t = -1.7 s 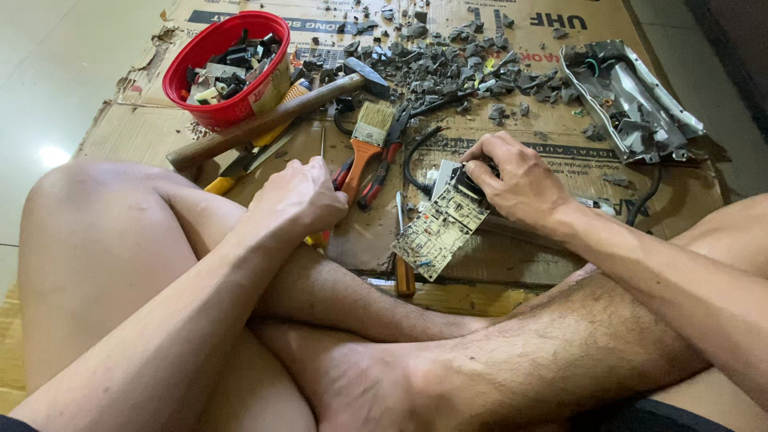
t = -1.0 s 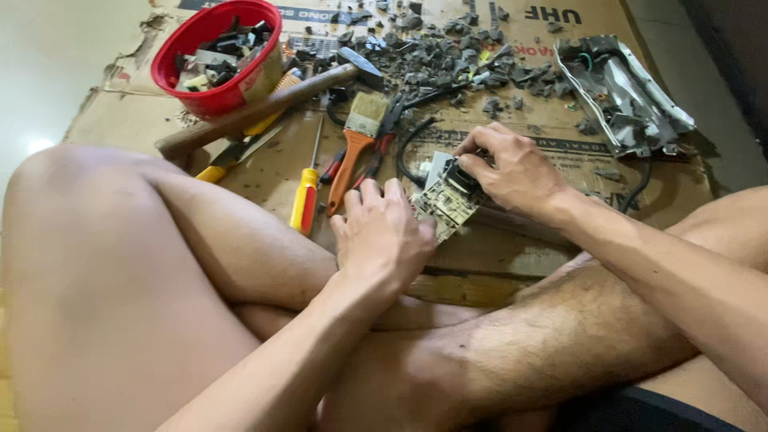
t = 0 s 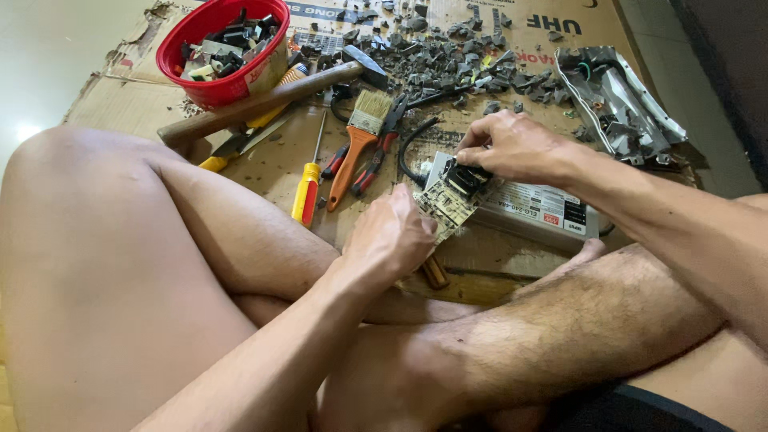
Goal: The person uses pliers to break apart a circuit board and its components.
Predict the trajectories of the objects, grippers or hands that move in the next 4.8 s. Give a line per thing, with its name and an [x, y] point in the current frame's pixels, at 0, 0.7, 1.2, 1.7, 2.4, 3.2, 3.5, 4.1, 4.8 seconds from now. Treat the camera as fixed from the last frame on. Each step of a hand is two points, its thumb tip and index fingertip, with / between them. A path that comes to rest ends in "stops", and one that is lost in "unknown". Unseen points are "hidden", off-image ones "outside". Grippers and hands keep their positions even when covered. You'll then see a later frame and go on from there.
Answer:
beige circuit board: [446, 204] [450, 211] [451, 209] [472, 217] [472, 224] [472, 215] [472, 216] [473, 221] [479, 218]
flat screwdriver with amber handle: [431, 266] [434, 273] [433, 274] [400, 203] [403, 204] [402, 201] [402, 204] [400, 202] [400, 212]
left hand: [431, 222]/[406, 195] [431, 223]/[422, 220] [440, 227]/[413, 212] [453, 231]/[432, 226] [452, 236]/[438, 239] [457, 240]/[441, 231] [455, 244]/[439, 242] [454, 244]/[436, 241] [455, 252]/[436, 243]
right hand: [461, 161]/[462, 161] [452, 155]/[463, 161] [448, 154]/[460, 159] [468, 170]/[491, 172] [460, 166]/[485, 174] [472, 162]/[488, 168] [472, 161]/[480, 172] [467, 169]/[484, 162] [464, 168]/[465, 149]

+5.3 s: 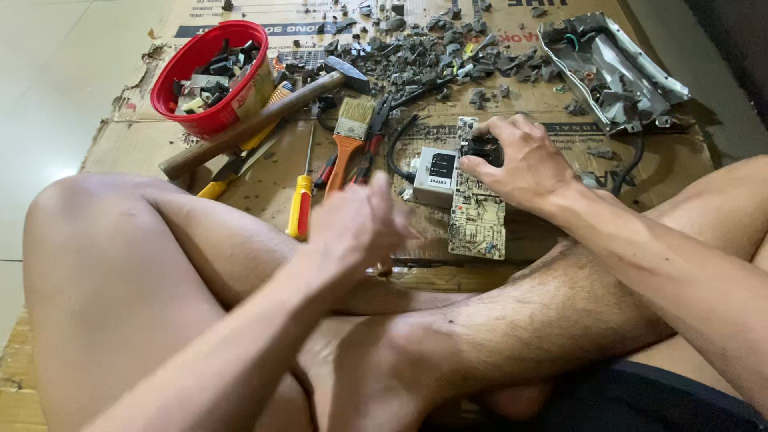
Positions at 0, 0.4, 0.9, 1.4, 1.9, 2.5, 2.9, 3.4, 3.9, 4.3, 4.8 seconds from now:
beige circuit board: [479, 196] [474, 198] [474, 203] [476, 203] [476, 204] [475, 204] [477, 201] [469, 201] stops
red and black pliers: [373, 136] [373, 136] [373, 136] [370, 137] [372, 147] [369, 150] [377, 154] [372, 160] [410, 168] [407, 175] [402, 176]
paintbrush with orange handle: [347, 140] [349, 133] [346, 138] [285, 146] stops
left hand: [405, 214]/[392, 222] [357, 180]/[331, 158] [341, 150]/[315, 147] [365, 191]/[356, 170] [355, 177]/[343, 166] [356, 169]/[355, 183] [373, 187]/[353, 188] [375, 190]/[370, 197] [378, 191]/[375, 179] [384, 196]/[377, 170] [376, 207]/[374, 177]
right hand: [462, 160]/[475, 134] [469, 162]/[470, 144] [461, 170]/[467, 145] [476, 154]/[477, 149] [480, 152]/[480, 149] [479, 152]/[479, 147] [476, 149]/[474, 138] [476, 151]/[471, 141] [478, 146]/[474, 139] [475, 150]/[463, 141] [469, 152]/[467, 139]

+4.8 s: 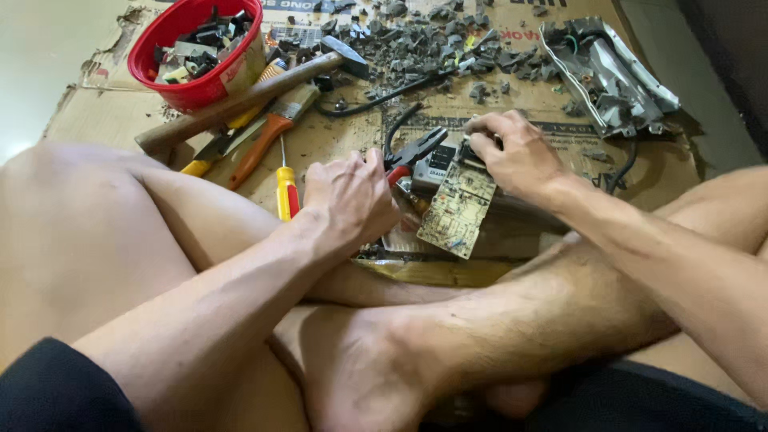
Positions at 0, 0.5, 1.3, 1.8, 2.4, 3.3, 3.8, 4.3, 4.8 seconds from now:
beige circuit board: [462, 197] [448, 195] [452, 199] [453, 199] [453, 202] [467, 193] [462, 201] [473, 201] [486, 199]
red and black pliers: [401, 166] [423, 160] [403, 199] [413, 180] [424, 168] [430, 194] [432, 180] stops
left hand: [372, 196]/[371, 165] [388, 183]/[381, 162] [426, 198]/[413, 216] [411, 204]/[376, 214] [389, 190]/[376, 181] [441, 188]/[448, 200] [438, 212]/[409, 223] [459, 168]/[460, 178] [445, 153]/[462, 157]
right hand: [470, 145]/[468, 131] [466, 166]/[491, 137] [460, 172]/[482, 142] [456, 175]/[482, 143] [459, 175]/[480, 141] [460, 172]/[476, 139] [463, 174]/[481, 140] [464, 172]/[480, 140] [460, 170]/[478, 132]

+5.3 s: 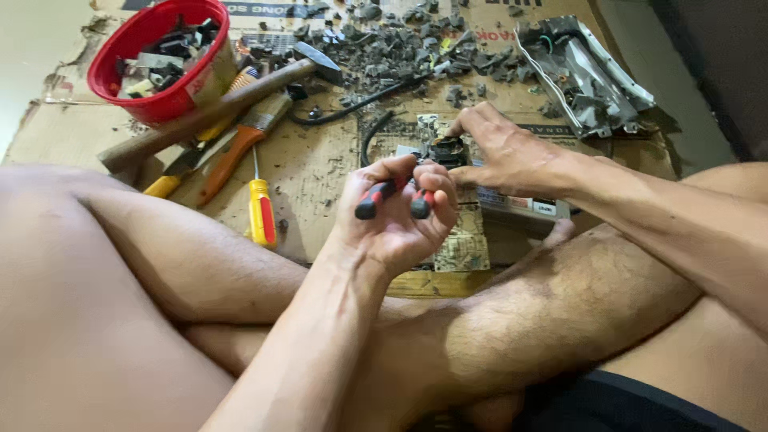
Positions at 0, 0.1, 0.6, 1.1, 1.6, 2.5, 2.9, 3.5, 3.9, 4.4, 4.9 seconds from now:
beige circuit board: [463, 204] [463, 206] [450, 202] [447, 201] [443, 201] [440, 197] [464, 214] [449, 198] [448, 198] [451, 195] [447, 200]
red and black pliers: [402, 192] [407, 193] [403, 185] [403, 192] [383, 176] [296, 171] stops
flat screwdriver with amber handle: hidden hidden [414, 223] [414, 223] [414, 223] [358, 191] [371, 191] [400, 179] [411, 176] [412, 173] [414, 170]
left hand: [411, 161]/[427, 163] [420, 167]/[434, 169] [381, 228]/[369, 241] [415, 231]/[396, 241] [367, 195]/[349, 211] [405, 222]/[407, 211] [394, 214]/[391, 212] [385, 193]/[401, 204] [394, 188]/[413, 209] [423, 174]/[419, 187] [408, 186]/[418, 182]
right hand: [440, 181]/[454, 139] [436, 183]/[448, 143] [437, 177]/[450, 139] [431, 179]/[447, 140] [432, 173]/[450, 138] [425, 161]/[445, 132] [430, 155]/[435, 136] [430, 177]/[438, 134] [431, 176]/[436, 136] [430, 170]/[440, 129] [431, 180]/[442, 135]

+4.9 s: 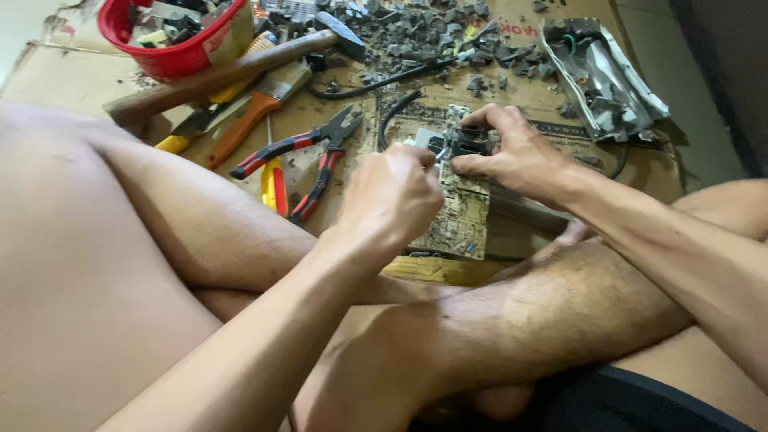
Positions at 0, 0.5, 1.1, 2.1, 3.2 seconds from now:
beige circuit board: [463, 192] [484, 199] [482, 197] [476, 202] [497, 206]
flat screwdriver with amber handle: [439, 157] [418, 159] [427, 157] hidden [425, 155]
left hand: [433, 172]/[440, 170] [412, 169]/[423, 161] [407, 155]/[423, 155] [455, 155]/[451, 165] [419, 168]/[427, 154]
right hand: [451, 170]/[464, 126] [460, 182]/[458, 131] [449, 161]/[464, 126] [461, 156]/[463, 130] [461, 149]/[445, 133]

